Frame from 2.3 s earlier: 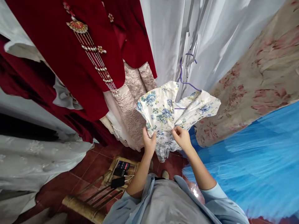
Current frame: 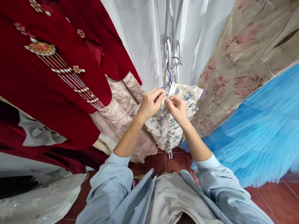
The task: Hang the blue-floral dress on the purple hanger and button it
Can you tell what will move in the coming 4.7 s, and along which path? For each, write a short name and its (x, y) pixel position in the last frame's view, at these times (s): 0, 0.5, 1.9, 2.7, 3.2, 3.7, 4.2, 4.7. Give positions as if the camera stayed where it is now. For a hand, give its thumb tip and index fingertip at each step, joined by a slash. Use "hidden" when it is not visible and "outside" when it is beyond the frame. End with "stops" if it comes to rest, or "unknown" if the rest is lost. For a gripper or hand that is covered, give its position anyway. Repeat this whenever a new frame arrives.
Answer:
white dress with blue floral print: (168, 118) (159, 117) (198, 151) (164, 136) (162, 121) (163, 123) (169, 122) (184, 121)
purple wire hanger: (169, 85) (169, 85) (169, 85) (169, 85) (169, 85) (170, 90) (170, 94) (174, 94)
left hand: (165, 94)/(165, 97) (122, 87)/(123, 92) (192, 149)/(192, 143) (129, 115)/(131, 117) (131, 112)/(133, 112) unknown
right hand: (165, 99)/(167, 104) (162, 122)/(166, 126) (197, 143)/(200, 144) (189, 134)/(190, 134) (188, 107)/(189, 109) (185, 109)/(193, 113) (197, 110)/(196, 111) (220, 108)/(225, 109)

